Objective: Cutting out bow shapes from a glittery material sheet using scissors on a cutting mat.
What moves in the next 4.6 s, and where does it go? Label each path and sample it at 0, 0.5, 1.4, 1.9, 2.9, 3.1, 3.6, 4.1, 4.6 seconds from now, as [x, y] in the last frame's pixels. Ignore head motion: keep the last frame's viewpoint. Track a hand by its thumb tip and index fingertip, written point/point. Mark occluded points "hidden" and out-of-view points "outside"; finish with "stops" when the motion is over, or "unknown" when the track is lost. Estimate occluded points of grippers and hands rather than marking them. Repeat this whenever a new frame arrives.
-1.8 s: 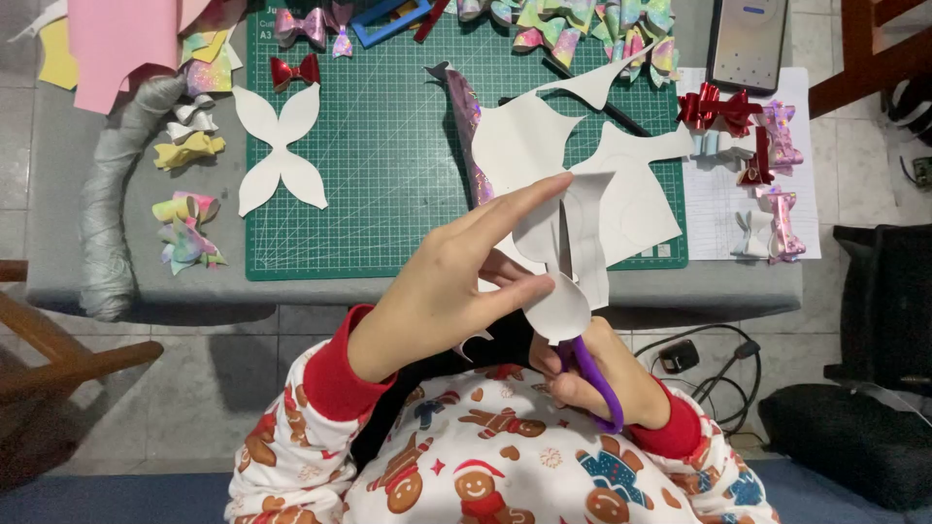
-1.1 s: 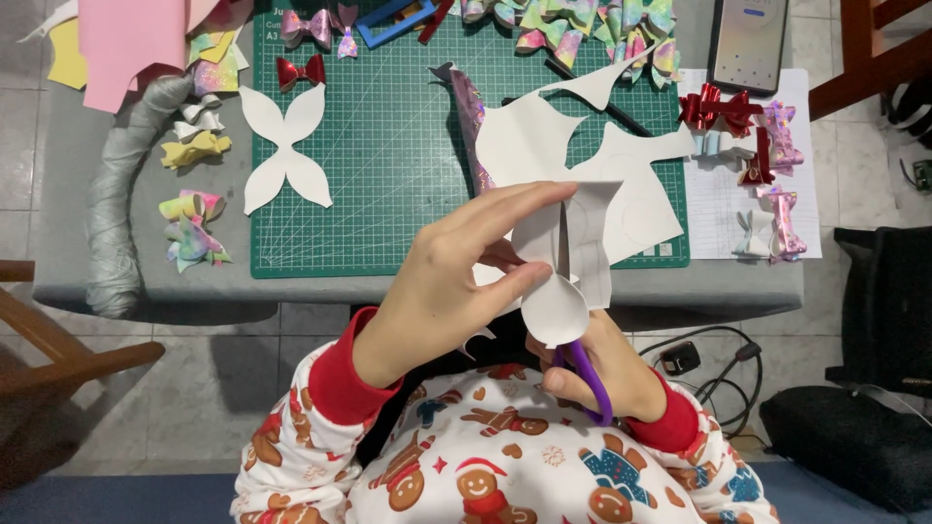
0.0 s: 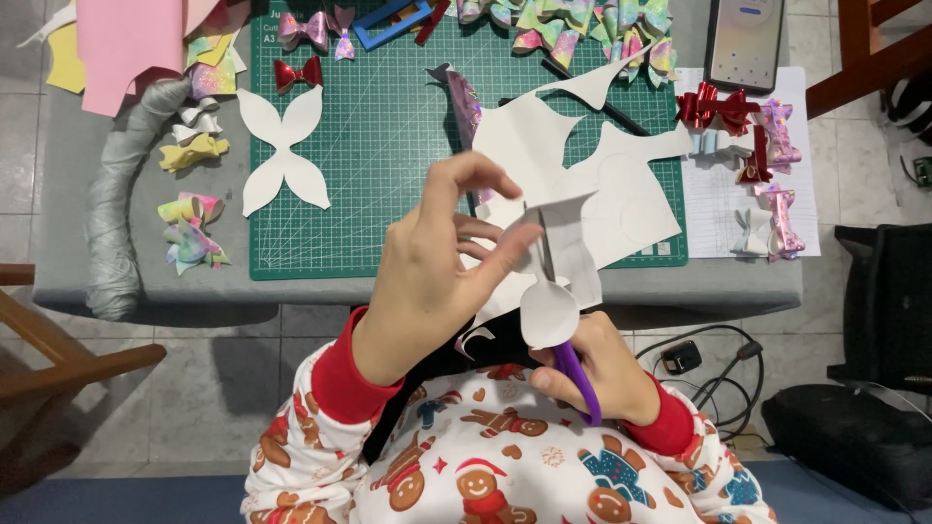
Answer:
purple-handled scissors: [562, 344] [582, 320] [597, 315] [595, 313] [591, 306] [591, 305] [590, 309] [590, 302] [587, 297]
white round-lobed bow cutout: [548, 277] [588, 276] [605, 281] [602, 284] [601, 281] [601, 282] [597, 285] [588, 288] [578, 293]
left hand: [537, 237]/[493, 173] [553, 265]/[560, 270] [573, 296]/[580, 285] [562, 285]/[572, 275] [556, 266]/[555, 297] [558, 268]/[559, 296] [549, 267]/[541, 299] [542, 262]/[527, 300] [538, 259]/[526, 298]
right hand: [534, 382]/[543, 369] [552, 386]/[545, 359] [564, 383]/[564, 365] [565, 383]/[567, 362] [568, 372]/[551, 324] [568, 371]/[554, 337] [566, 369]/[562, 351] [558, 374]/[567, 361] [564, 371]/[558, 354]

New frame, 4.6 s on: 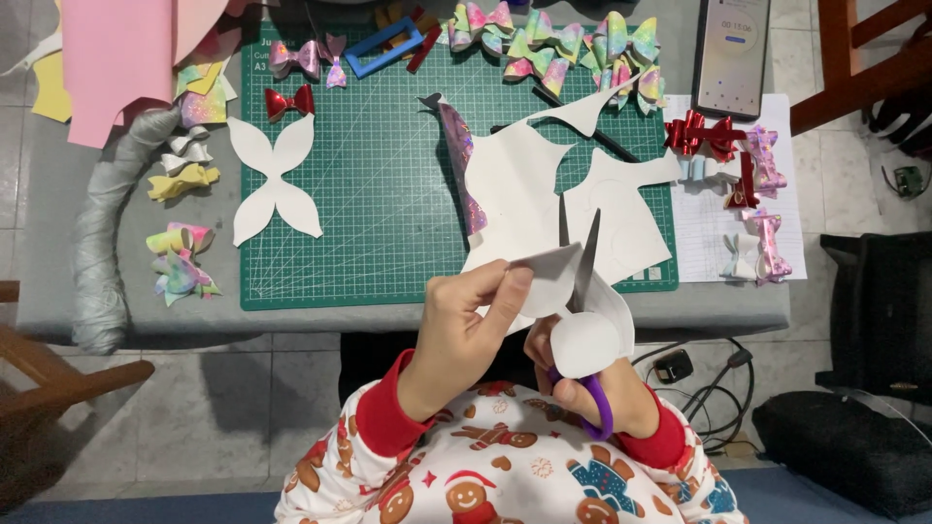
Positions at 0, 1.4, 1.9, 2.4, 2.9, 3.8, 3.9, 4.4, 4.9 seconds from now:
purple-handled scissors: [574, 311] [571, 312] [576, 322] [576, 323] [575, 325] [579, 324] [579, 324] [581, 324] [590, 325]
white round-lobed bow cutout: [564, 309] [552, 312] [548, 320] [543, 324] [536, 329] [526, 327] [526, 327] [523, 336] [522, 337]
right hand: [551, 384]/[546, 367] [552, 382]/[535, 359] [556, 388]/[547, 325] [563, 392]/[548, 331] [562, 396]/[553, 363] [564, 385]/[574, 372] [562, 385]/[577, 374] [567, 396]/[588, 378] [578, 393]/[606, 372]

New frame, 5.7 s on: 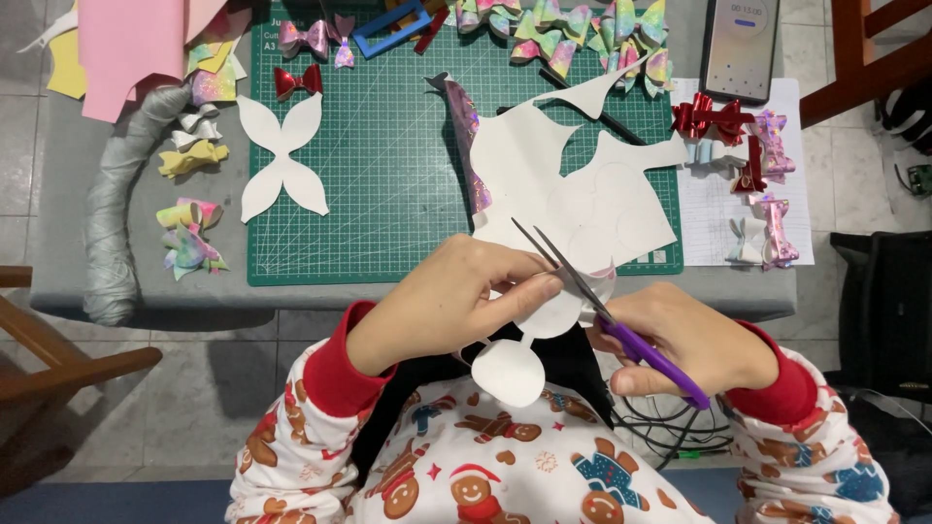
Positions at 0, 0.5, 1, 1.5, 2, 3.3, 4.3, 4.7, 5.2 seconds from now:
purple-handled scissors: [601, 313] [607, 314] [611, 318] [609, 313] [579, 323] [585, 298] [601, 260] [696, 282] [627, 268]
white round-lobed bow cutout: [527, 338] [523, 343] [521, 349] [522, 333] [572, 320] [486, 276] [282, 172] stops
pink glittery scrap with white backing: hidden hidden hidden [598, 263] [598, 263] [598, 263] [542, 274] [599, 296] [546, 317]
left hand: [551, 283]/[541, 304] [547, 295]/[536, 307] [545, 301]/[548, 304] [550, 281]/[558, 280] [566, 274]/[575, 289] [478, 239]/[471, 234] [393, 324]/[396, 323] [450, 331]/[452, 339] [530, 310]/[542, 275]
right hand: [604, 388]/[629, 357] [612, 391]/[637, 361] [618, 397]/[653, 363] [613, 393]/[638, 366] [557, 381]/[551, 351] [557, 341]/[563, 353] [552, 280]/[587, 286] [618, 311]/[657, 315] [581, 309]/[611, 300]

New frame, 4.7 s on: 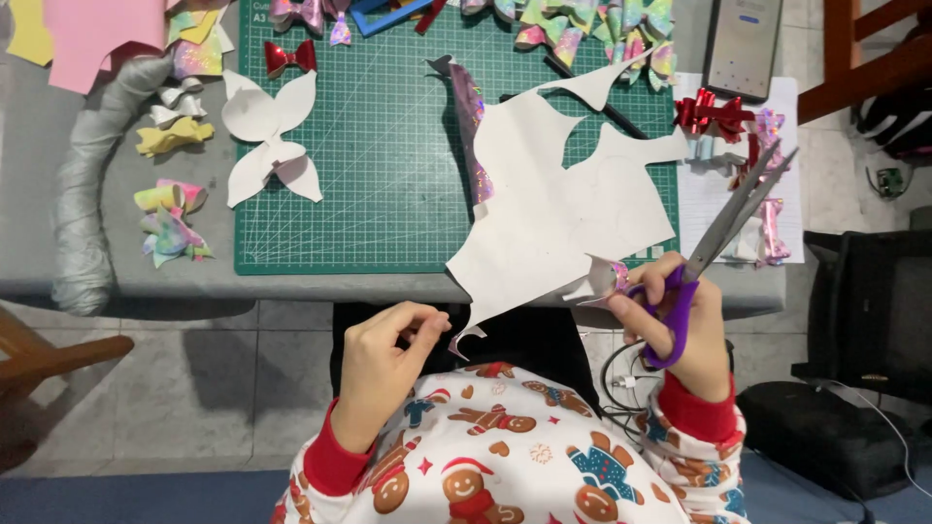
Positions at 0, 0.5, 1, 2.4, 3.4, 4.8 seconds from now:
purple-handled scissors: [692, 271] [625, 256] [627, 243] [612, 246] [541, 317] [542, 316]
pink glittery scrap with white backing: [603, 281] [553, 299] [559, 284] [561, 241] [540, 219] [528, 236]
left hand: [445, 317]/[447, 324] [528, 295]/[540, 261] [545, 286]/[544, 273] [550, 287]/[552, 253] [524, 270]/[533, 212] [521, 279]/[523, 205]
right hand: [614, 299]/[652, 304] [577, 296]/[607, 288] [578, 282]/[605, 273] [557, 288]/[558, 228] [510, 380]/[527, 357] [509, 377]/[530, 362]

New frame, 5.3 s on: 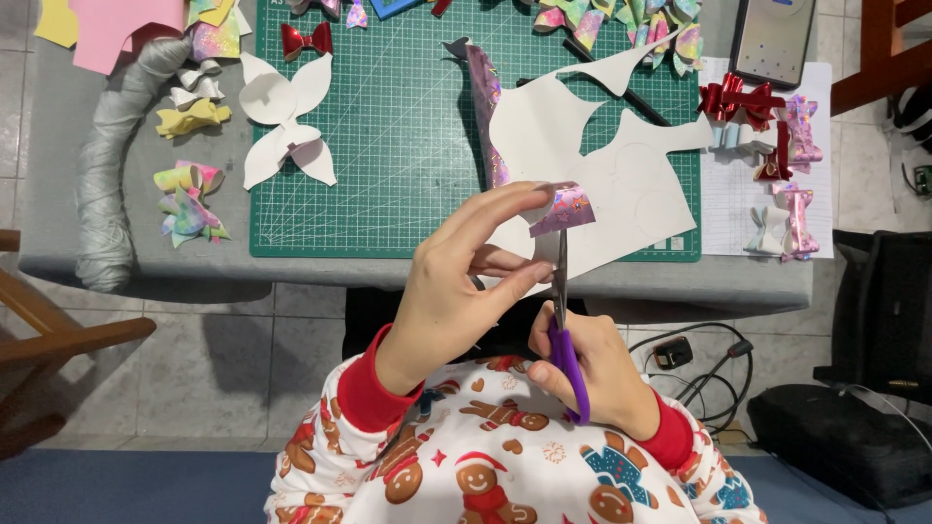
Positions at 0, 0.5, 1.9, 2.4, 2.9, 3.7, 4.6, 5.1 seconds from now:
left hand: [540, 273]/[545, 196] [542, 278]/[549, 197] [538, 271]/[554, 199] [540, 270]/[552, 197] [548, 276]/[557, 200] [548, 264]/[527, 211] [553, 250]/[556, 255] [554, 248]/[555, 243]

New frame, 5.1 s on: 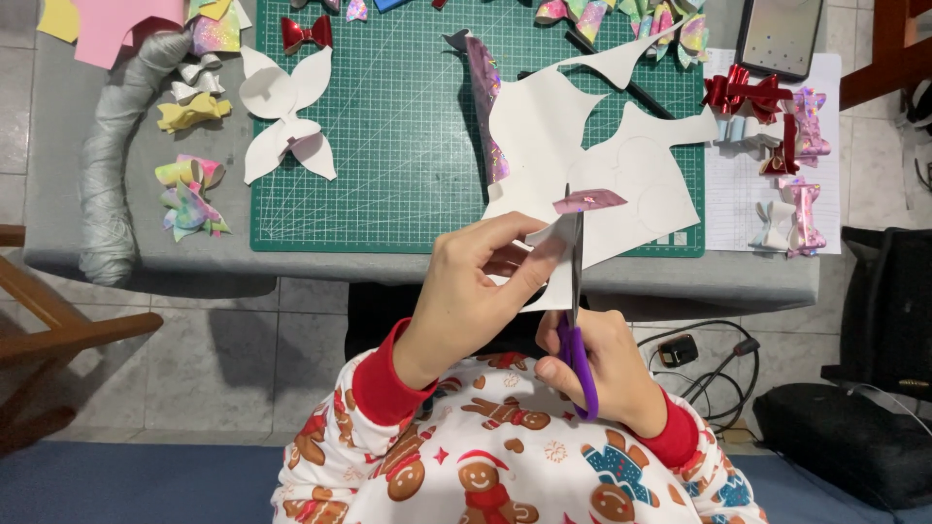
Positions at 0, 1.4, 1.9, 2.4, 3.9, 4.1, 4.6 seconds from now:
purple-handled scissors: [574, 310] [575, 312] [577, 315] [581, 314] [592, 308] [594, 307] [586, 304]
pink glittery scrap with white backing: [568, 242] [575, 245] [575, 245] [575, 257] [588, 260] [588, 258] [582, 249]
left hand: [554, 247]/[555, 242] [562, 243]/[561, 252] [564, 247]/[565, 253] [571, 258]/[568, 260] [585, 258]/[578, 262] [583, 254]/[579, 263] [575, 255]/[571, 247]
right hand: [530, 363]/[551, 352] [531, 370]/[556, 355] [530, 366]/[560, 362] [536, 366]/[561, 356] [540, 363]/[568, 356] [540, 357]/[570, 358] [542, 342]/[570, 350]

